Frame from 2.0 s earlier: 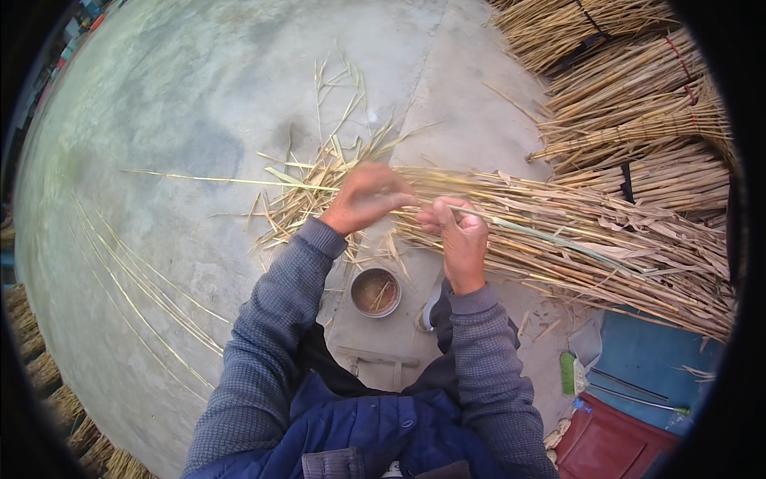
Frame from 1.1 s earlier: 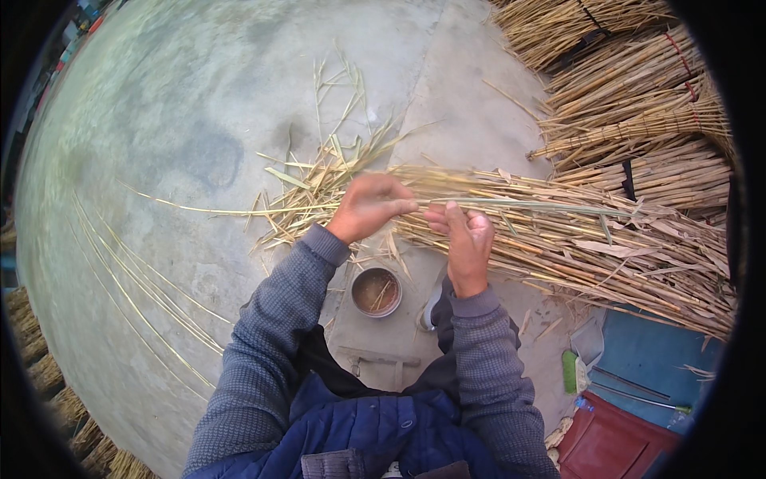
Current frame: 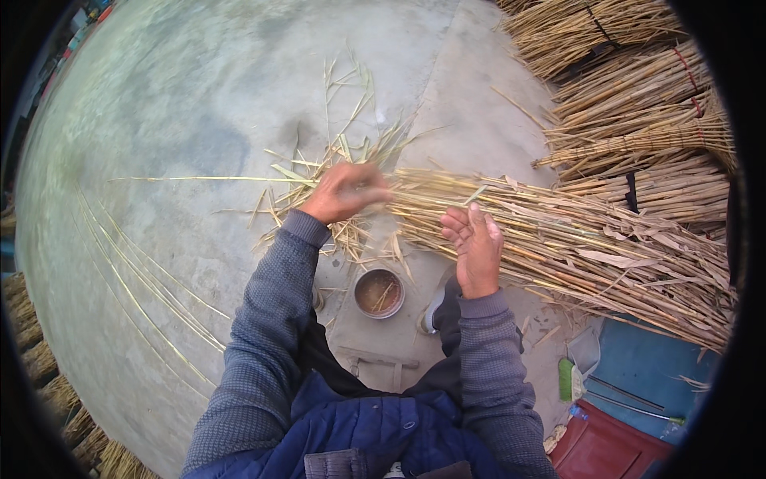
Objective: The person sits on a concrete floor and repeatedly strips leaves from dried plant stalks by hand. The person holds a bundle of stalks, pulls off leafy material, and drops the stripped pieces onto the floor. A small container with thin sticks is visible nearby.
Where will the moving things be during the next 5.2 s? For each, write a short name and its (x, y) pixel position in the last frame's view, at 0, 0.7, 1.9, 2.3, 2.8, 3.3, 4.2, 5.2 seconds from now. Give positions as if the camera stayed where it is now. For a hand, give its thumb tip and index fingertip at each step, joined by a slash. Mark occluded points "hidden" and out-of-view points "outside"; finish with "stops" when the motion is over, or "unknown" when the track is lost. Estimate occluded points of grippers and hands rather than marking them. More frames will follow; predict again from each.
thin yellow-green reed stalk: (309, 182) (332, 190) (329, 196) (340, 197) (319, 189) (331, 196) (332, 191) (287, 189)
left hand: (389, 198)/(380, 193) (354, 163)/(342, 157) (425, 219)/(419, 207) (355, 146)/(351, 147) (396, 203)/(387, 198) (380, 209)/(372, 204) (338, 151)/(328, 146) (400, 221)/(389, 211)
right hand: (474, 206)/(464, 209) (462, 210)/(452, 213) (457, 206)/(449, 208) (464, 207)/(458, 211) (465, 205)/(461, 203) (472, 211)/(466, 206) (474, 209)/(470, 210) (461, 218)/(465, 215)

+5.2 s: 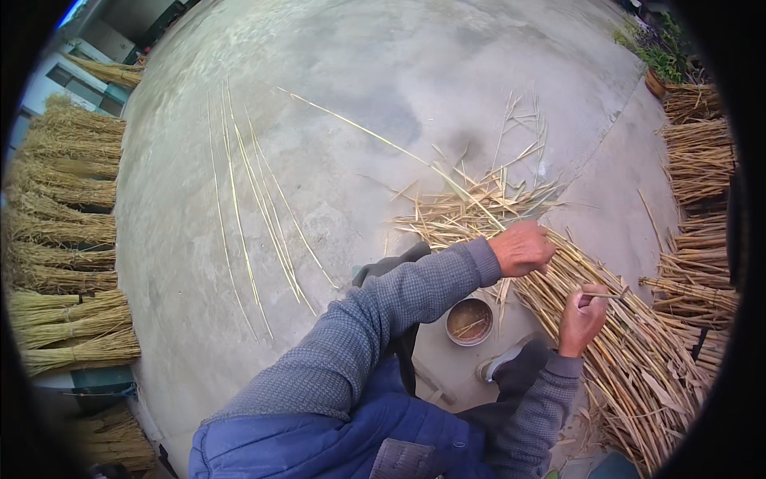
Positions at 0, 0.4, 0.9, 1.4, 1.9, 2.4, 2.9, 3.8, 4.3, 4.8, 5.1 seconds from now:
thin yellow-green reed stalk: (461, 192) (301, 175) hidden hidden hidden hidden hidden hidden hidden hidden hidden
long leafy reed stalk: hidden hidden hidden hidden (624, 341) (633, 330) (647, 349) (646, 371) (651, 380) (647, 371) (650, 352)
left hand: (539, 270)/(535, 256) (365, 238)/(360, 229) (248, 299)/(249, 283) (541, 229)/(539, 231) (532, 261)/(528, 252) (501, 227)/(493, 215) (490, 219)/(483, 204) (493, 234)/(488, 219) (489, 243)/(491, 228) (489, 217)/(482, 202) (485, 214)/(490, 194)
right hand: (581, 293)/(585, 292) (560, 285)/(561, 278) (582, 276)/(585, 271) (620, 328)/(615, 328) (631, 334)/(623, 335) (639, 327)/(633, 327) (661, 346)/(651, 348) (647, 358)/(648, 355) (649, 364)/(649, 362) (660, 374)/(649, 370) (672, 371)/(663, 365)

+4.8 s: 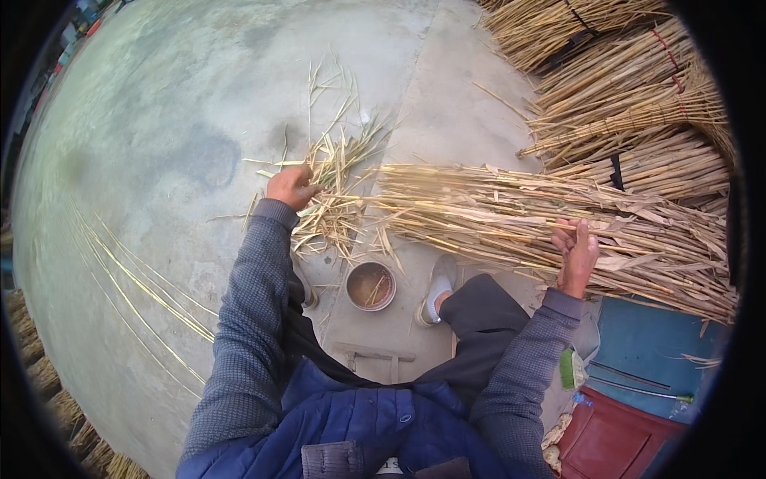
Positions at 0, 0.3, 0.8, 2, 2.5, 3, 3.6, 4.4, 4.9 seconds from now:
long leafy reed stalk: (569, 226) (557, 209) (535, 207) (530, 199) (528, 208) (528, 210) (517, 201) (506, 200) (515, 202)
left hand: (320, 189)/(307, 180) (315, 188)/(309, 169) (344, 188)/(340, 180) (254, 149)/(254, 150) (327, 190)/(326, 193) (286, 146)/(285, 151) (258, 147)/(244, 145) (424, 198)/(429, 183) (336, 138)/(327, 136)
right hand: (585, 220)/(571, 224) (595, 212)/(581, 212) (573, 210)/(567, 201) (572, 201)/(564, 198) (573, 212)/(566, 204) (551, 213)/(546, 204) (540, 196)/(532, 192) (509, 192)/(504, 187) (520, 194)/(518, 193)

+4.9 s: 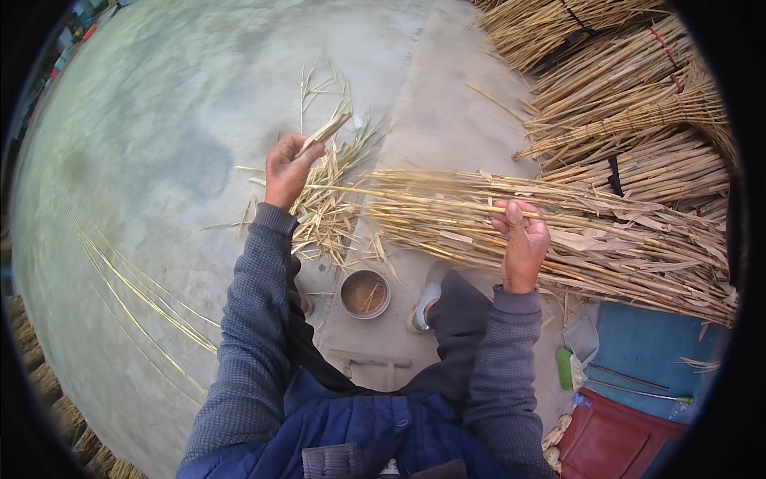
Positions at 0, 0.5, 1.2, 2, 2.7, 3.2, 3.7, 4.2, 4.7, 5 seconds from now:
long leafy reed stalk: (509, 211) (498, 209) (503, 213) (516, 215) (500, 210) (467, 210) (469, 204) (472, 201) (462, 205) (461, 213)
left hand: (323, 148)/(315, 145) (403, 207)/(400, 191) (357, 169)/(346, 158) (404, 211)/(399, 199) (374, 211)/(373, 191) (384, 191)/(378, 188) (361, 202)/(356, 192) (349, 186)/(342, 168) (365, 208)/(361, 201) (360, 209)/(358, 204)
right hand: (514, 203)/(512, 201) (511, 201)/(508, 201) (505, 204)/(502, 204) (487, 207)/(485, 203) (507, 204)/(498, 204) (480, 197)/(472, 201) (486, 190)/(478, 196) (491, 191)/(482, 198) (489, 199)/(485, 204) (483, 211)/(479, 213)

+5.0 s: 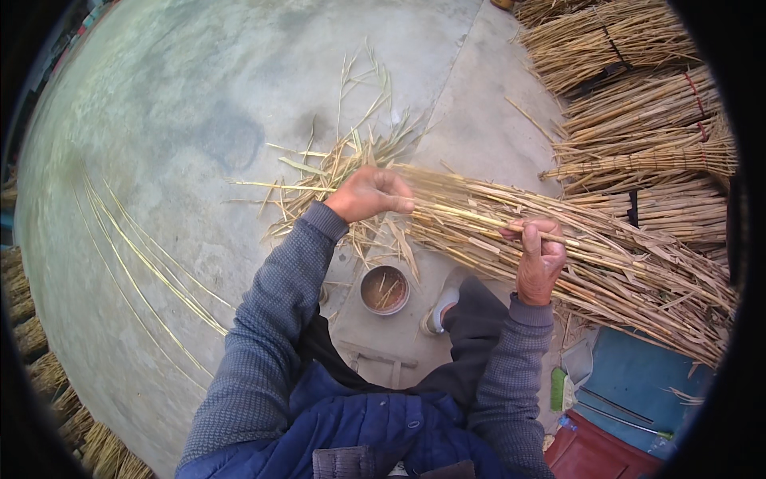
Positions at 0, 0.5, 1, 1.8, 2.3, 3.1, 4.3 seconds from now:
long leafy reed stalk: (509, 225) (515, 238) (510, 218) (489, 218) (481, 214) stops
left hand: (410, 206)/(407, 201) (364, 149)/(360, 150) (401, 202)/(397, 182) (440, 216)/(440, 200) (408, 196)/(403, 177) (367, 153)/(357, 140) (416, 182)/(409, 179)
right hand: (531, 227)/(525, 228) (534, 237)/(534, 234) (532, 215)/(525, 215) (480, 211)/(472, 206) (484, 208)/(478, 205) (491, 207)/(485, 205) (490, 214)/(487, 208)

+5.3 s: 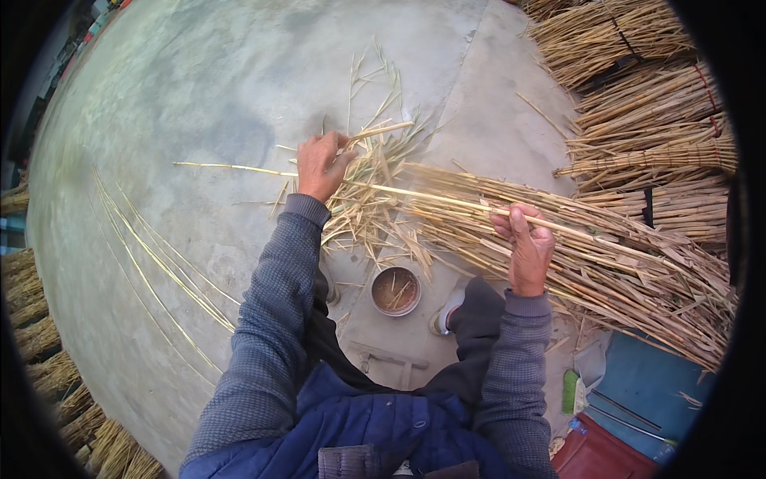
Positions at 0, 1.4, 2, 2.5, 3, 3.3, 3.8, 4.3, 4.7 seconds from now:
long leafy reed stalk: (491, 211) (482, 209) (483, 213) (476, 208) (476, 207) (473, 192) (475, 197) (470, 204) (474, 204)
left hand: (355, 152)/(345, 144) (441, 205)/(439, 192) (361, 135)/(358, 134) (395, 192)/(388, 190) (422, 186)/(416, 176) (397, 178)/(389, 176) (413, 185)/(404, 178) (440, 202)/(435, 191) (409, 183)/(404, 179)
right hand: (516, 212)/(513, 207) (491, 209)/(484, 202) (502, 211)/(497, 210) (494, 209)/(493, 205) (476, 210)/(472, 203) (497, 209)/(497, 192) (504, 205)/(500, 199) (498, 209)/(493, 206) (510, 211)/(504, 208)

